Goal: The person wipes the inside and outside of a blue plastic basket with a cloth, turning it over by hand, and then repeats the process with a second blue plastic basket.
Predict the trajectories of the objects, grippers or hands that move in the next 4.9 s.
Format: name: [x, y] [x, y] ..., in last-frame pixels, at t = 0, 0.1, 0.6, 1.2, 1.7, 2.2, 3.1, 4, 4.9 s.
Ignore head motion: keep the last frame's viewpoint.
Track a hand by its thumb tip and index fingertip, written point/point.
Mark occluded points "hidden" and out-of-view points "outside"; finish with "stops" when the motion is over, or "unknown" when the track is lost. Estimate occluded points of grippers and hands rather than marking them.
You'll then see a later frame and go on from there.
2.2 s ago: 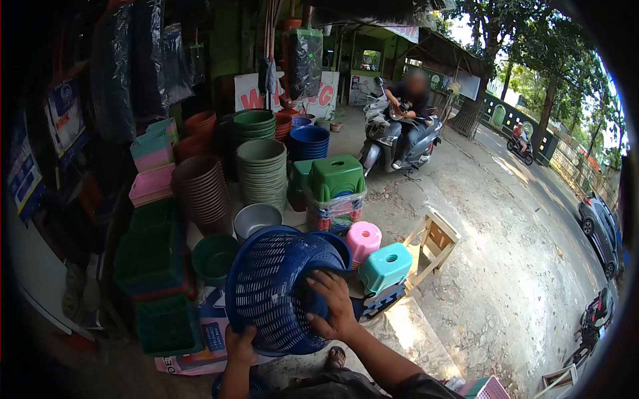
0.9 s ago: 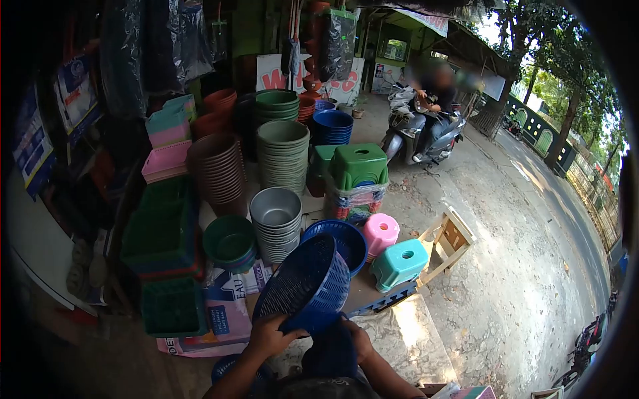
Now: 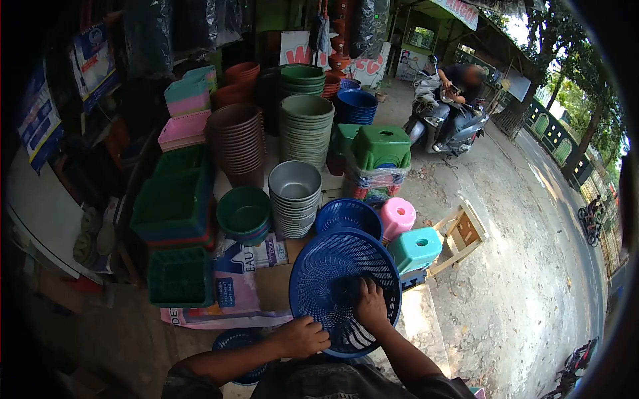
blue plastic basket: [344, 292] [346, 290] [350, 302] [314, 291] [357, 247] [350, 228] stops
blue plastic basket: [240, 351] [240, 351] [240, 351] [240, 351] [240, 351] [240, 351] [240, 351] [236, 359] [230, 362]
dark blue-grey cloth: [351, 291] [335, 291] [342, 288] [368, 303] [374, 308] [360, 276] [273, 343] [262, 348] [257, 351]
left hand: [318, 344]/[316, 344] [317, 341]/[315, 339] [316, 349]/[318, 347] [303, 332]/[303, 332] [333, 288]/[339, 284] [337, 271]/[331, 255] [268, 388]/[265, 392] [240, 382]/[240, 386] [233, 380]/[230, 387]
right hand: [353, 297]/[360, 281] [328, 309]/[328, 288] [321, 313]/[317, 290] [387, 295]/[375, 287] [374, 286]/[368, 286] [359, 253]/[354, 257] [265, 343]/[266, 343] [248, 346]/[251, 337] [247, 345]/[249, 333]

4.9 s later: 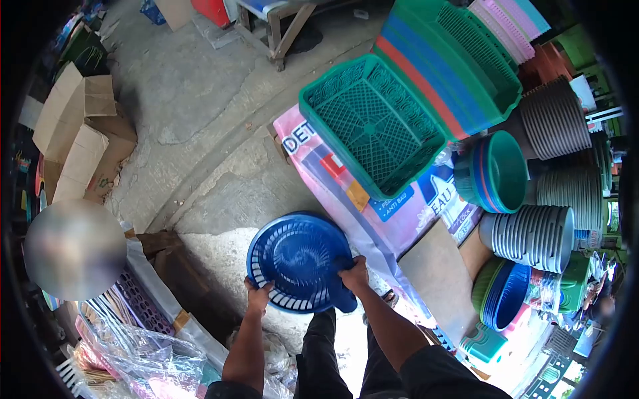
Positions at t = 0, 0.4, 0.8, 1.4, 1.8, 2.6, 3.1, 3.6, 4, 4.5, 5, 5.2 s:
blue plastic basket: [299, 263] [371, 336] [522, 344] outside outside outside outside outside outside outside outside outside
dark blue-grey cloth: [341, 289] [396, 350] outside hidden hidden outside outside outside outside outside outside outside
left hand: [273, 283]/[256, 277] [329, 320]/[316, 297] [525, 351]/[523, 340] unknown
right hand: [341, 272]/[356, 261] [388, 356]/[410, 321] outside unknown

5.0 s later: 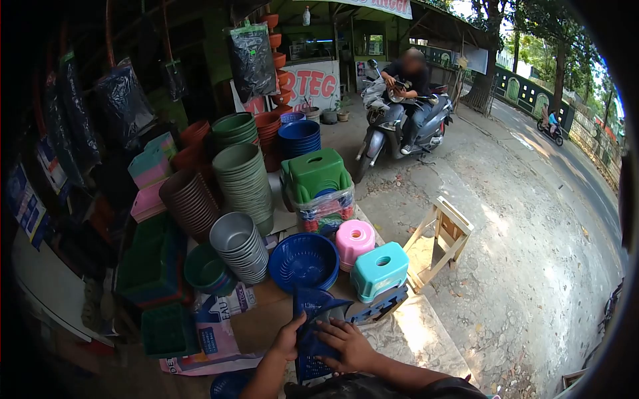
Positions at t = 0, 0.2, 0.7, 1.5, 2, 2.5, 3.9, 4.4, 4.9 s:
blue plastic basket: [318, 334] [318, 327] [299, 334] [303, 339] [290, 330] [283, 315] [288, 300] [313, 300] [307, 311]
dark blue-grey cloth: [327, 321] [336, 305] [317, 324] [318, 312] [313, 311] [342, 295] [321, 286] [317, 325] [323, 325]
left hand: [303, 314]/[317, 311] [305, 320]/[324, 314] [294, 311]/[310, 306] [302, 316]/[307, 318] [291, 320]/[275, 317] [224, 304]/[235, 310] [238, 315]/[256, 313] [255, 317]/[270, 314] [258, 324]/[273, 321]
right hand: [322, 357]/[320, 332] [336, 320]/[343, 301] [314, 356]/[310, 332] [312, 341]/[311, 323] [309, 318]/[308, 301] [333, 291]/[332, 277] [300, 311]/[306, 279] [309, 348]/[307, 319] [306, 350]/[307, 327]

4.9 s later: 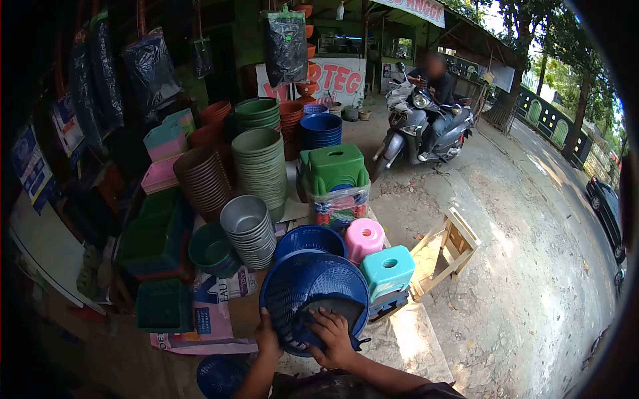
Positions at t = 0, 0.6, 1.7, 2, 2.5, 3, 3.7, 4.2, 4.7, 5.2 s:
blue plastic basket: [313, 302] [315, 295] [311, 301] [331, 317] [313, 317] [312, 312] [311, 295] [326, 309] [322, 309] [317, 312]
dark blue-grey cloth: [329, 317] [312, 335] [300, 347] [303, 313] [284, 299] [341, 286] [301, 325] [294, 303] [311, 286] [326, 300]
left hand: [262, 309]/[276, 308] [294, 345]/[294, 337] [271, 321]/[260, 295] [289, 331]/[277, 300] [269, 320]/[266, 289] [262, 313]/[259, 283] [273, 320]/[258, 286] [271, 329]/[268, 298] [268, 330]/[265, 299] [265, 333]/[258, 303]
right hand: [309, 341]/[313, 318] [312, 362]/[310, 333] [294, 359]/[292, 344] [306, 305]/[286, 305] [301, 316]/[288, 305] [333, 314]/[326, 301] [295, 346]/[294, 337] [291, 330]/[289, 302] [298, 322]/[299, 297] [313, 324]/[322, 306]

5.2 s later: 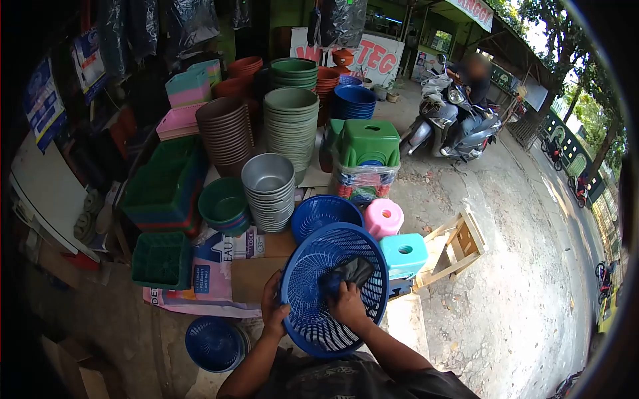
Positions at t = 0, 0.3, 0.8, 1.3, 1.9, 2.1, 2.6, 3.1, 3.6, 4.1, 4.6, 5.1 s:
blue plastic basket: [333, 289] [315, 298] [239, 252] [331, 250] [328, 226] stops
blue plastic basket: [214, 343] [214, 343] [214, 343] [214, 343] [214, 343] [214, 343] [214, 343] [212, 345] [201, 350] [207, 343] [293, 262] [318, 266]
dark blue-grey cloth: [345, 277] [304, 317] [328, 322] [316, 328] [321, 273] [317, 282] [237, 319] [235, 336] [223, 342] [227, 359] [312, 254] [336, 258]
left hand: [287, 308]/[280, 272] [287, 312]/[271, 280] [189, 268]/[198, 257] [272, 250]/[271, 232] [296, 269]/[285, 262] [287, 282]/[277, 274] [211, 337]/[211, 339] [210, 369]/[212, 373] [197, 371]/[199, 377] [194, 338]/[200, 337] [283, 265]/[304, 268] [302, 265]/[319, 266]
right hand: [328, 301]/[339, 283] [308, 313]/[299, 310] [330, 316]/[335, 302] [333, 307]/[329, 304] [333, 251]/[330, 256] [320, 265]/[320, 273] [224, 313]/[233, 311] [227, 337]/[229, 323] [215, 341]/[218, 334] [225, 360]/[221, 353] [301, 306]/[301, 279] [325, 285]/[335, 263]

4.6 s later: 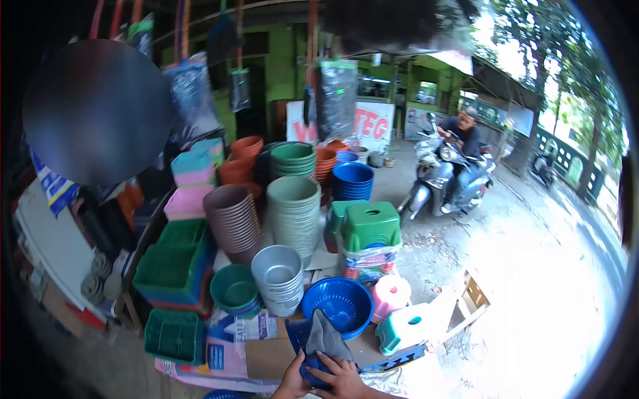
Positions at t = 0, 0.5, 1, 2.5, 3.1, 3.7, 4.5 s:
blue plastic basket: [308, 351] [333, 355] [298, 367] [283, 378] [272, 362] [286, 371] [295, 378]
dark blue-grey cloth: [324, 345] [346, 348] [321, 360] [314, 353] [293, 368] [318, 365] [322, 377]
left hand: [299, 354]/[317, 355] [316, 355]/[331, 353] [279, 355]/[295, 364] [268, 359]/[290, 364] [273, 351]/[295, 356] [281, 361]/[304, 366] [295, 361]/[317, 366]
right hand: [317, 388]/[315, 367] [338, 371]/[345, 352] [311, 372]/[317, 361] [294, 367]/[310, 357] [273, 394]/[287, 380] [308, 370]/[321, 362] [306, 388]/[321, 375]

